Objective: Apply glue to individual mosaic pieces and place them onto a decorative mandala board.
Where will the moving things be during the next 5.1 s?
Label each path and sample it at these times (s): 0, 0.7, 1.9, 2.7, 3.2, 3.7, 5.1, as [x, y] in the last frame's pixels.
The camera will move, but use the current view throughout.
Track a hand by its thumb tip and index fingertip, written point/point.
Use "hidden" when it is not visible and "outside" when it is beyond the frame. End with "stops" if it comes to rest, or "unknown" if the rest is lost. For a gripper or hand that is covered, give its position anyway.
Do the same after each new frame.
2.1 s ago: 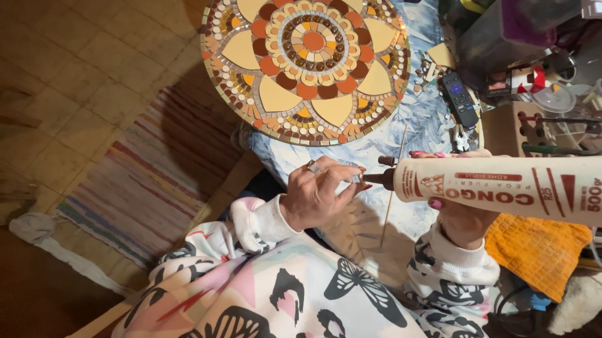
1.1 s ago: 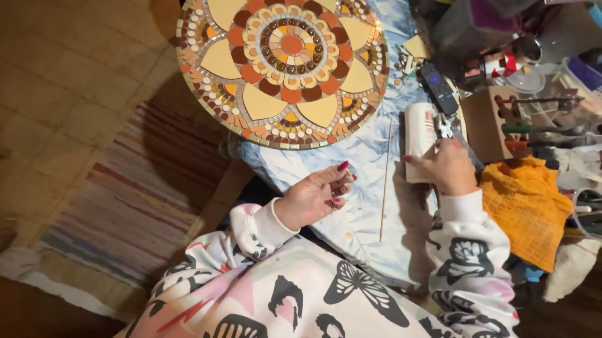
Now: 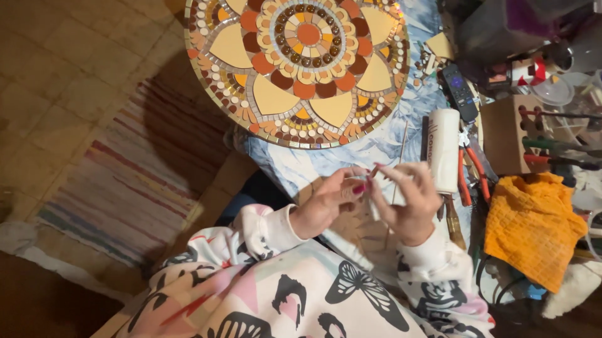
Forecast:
small mosaic tile piece: [369, 176] [333, 145] stops
left hand: [355, 186]/[365, 172] [338, 207]/[335, 195] [338, 206]/[333, 197] [337, 206]/[332, 201] stops
right hand: [375, 180]/[384, 165] [356, 180]/[352, 170] [343, 164]/[340, 149] [342, 166]/[339, 149] [343, 165]/[343, 147] [343, 167]/[344, 156] [405, 180]/[417, 179]

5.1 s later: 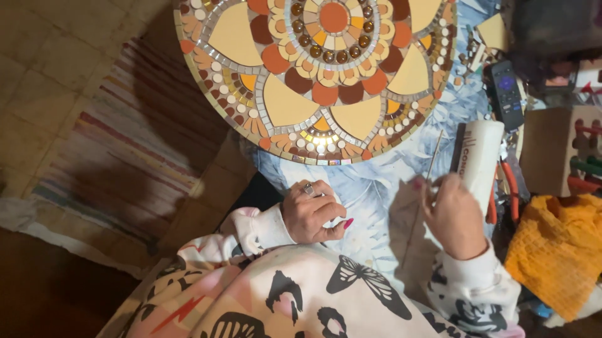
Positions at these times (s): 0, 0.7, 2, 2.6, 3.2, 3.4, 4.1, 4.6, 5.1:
white Congo glue bottle: [479, 166] [479, 166] [479, 166] [479, 166] [479, 166] [479, 166] [475, 150] [490, 143] outside
thin wooden skewer: [423, 192] [487, 206] [467, 145] [471, 150] [484, 161] [467, 176] [409, 225] stops
small brown mosaic tile piece: hidden hidden hidden hidden hidden hidden [369, 233] [378, 217] [388, 212]
left hand: [342, 222]/[338, 215] [333, 205]/[332, 197] [327, 167]/[326, 145] [337, 167]/[334, 146] [338, 160]/[337, 153] [349, 168]/[344, 162] [370, 235]/[369, 229] [373, 222]/[375, 217] [386, 218]/[380, 204]
right hand: [423, 185]/[438, 185] [472, 197]/[489, 178] [402, 143]/[393, 141] [410, 142]/[395, 145] [415, 149]/[401, 151] [485, 164]/[464, 172] [464, 156]/[507, 154] [470, 146]/[494, 148] outside

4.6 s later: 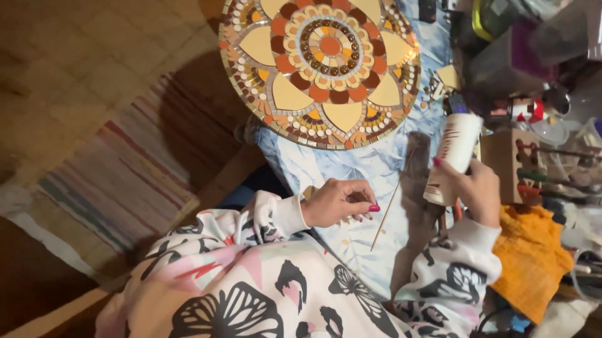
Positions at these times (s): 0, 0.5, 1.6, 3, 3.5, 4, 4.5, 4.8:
white Congo glue bottle: [452, 161] [523, 178] [525, 177] [525, 182] [526, 156] [437, 169] stops
small brown mosaic tile piece: [374, 204] [381, 181] [382, 170] [383, 169] [384, 173] [369, 165] [364, 153] [360, 153]
left hand: [370, 207]/[371, 204] [381, 191]/[377, 173] [380, 178]/[375, 161] [379, 176]/[372, 163] [378, 182]/[367, 165] [351, 163]/[361, 166] [346, 166]/[357, 163] [345, 169]/[353, 166]
right hand: [439, 161]/[457, 169] [531, 198]/[542, 163] [499, 191]/[557, 166] [493, 195]/[554, 173] [504, 177]/[529, 159] [422, 157]/[446, 152] [362, 171]/[369, 160] [358, 173]/[364, 161]

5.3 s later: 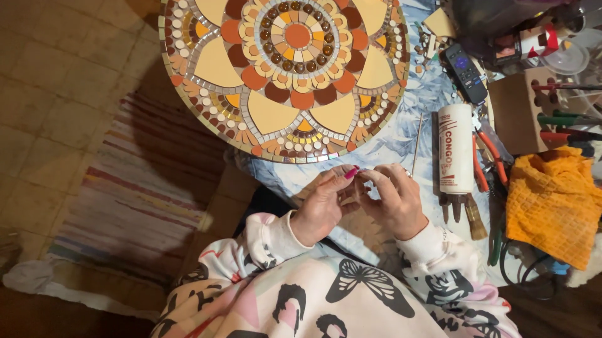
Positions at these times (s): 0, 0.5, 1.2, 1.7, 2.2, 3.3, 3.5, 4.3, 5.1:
thin wooden skewer: [414, 163] [414, 163] [414, 163] [414, 163] [414, 163] [446, 181] [509, 168] [427, 166] [429, 172]
small brown mosaic tile piece: [358, 172] [355, 157] [337, 151] [328, 150] stops
left hand: [344, 177]/[351, 172] [335, 189]/[339, 175] [334, 202]/[323, 181] [334, 202]/[323, 182] [320, 189]/[310, 172] [307, 183]/[300, 169] [313, 176]/[307, 160] [325, 171]/[314, 147] [322, 173]/[315, 149]
right hand: [362, 182]/[365, 169] [358, 163]/[367, 151] [342, 158]/[350, 149] [385, 161]/[395, 151] [404, 193]/[420, 195] [432, 182]/[435, 179] [445, 161]/[436, 162] [365, 154]/[358, 152] [361, 160]/[355, 159]

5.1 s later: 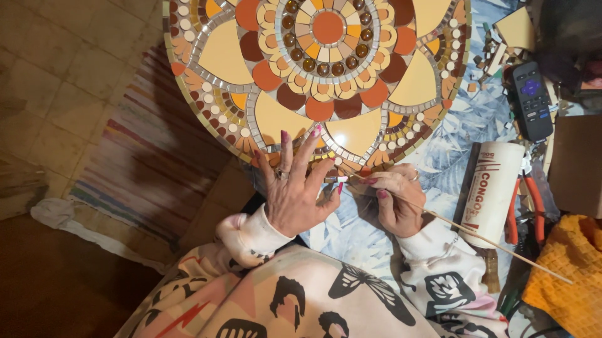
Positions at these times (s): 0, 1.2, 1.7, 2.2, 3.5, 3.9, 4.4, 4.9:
thin wooden skewer: [456, 225] [471, 229] [472, 228] [461, 224] [463, 224] [468, 224] stops
right hand: [380, 184]/[373, 182] [386, 191]/[380, 189] [382, 189]/[378, 188] [382, 188]/[376, 186] [386, 186]/[379, 184] [393, 185]/[385, 182] stops

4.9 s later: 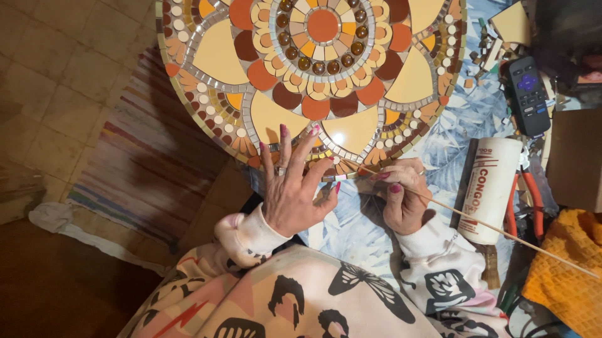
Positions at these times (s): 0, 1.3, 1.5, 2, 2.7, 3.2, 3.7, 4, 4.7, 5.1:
right hand: [393, 180]/[384, 177] [393, 181]/[383, 179] [391, 184]/[381, 182] [380, 183]/[376, 182] [392, 184]/[382, 180] stops

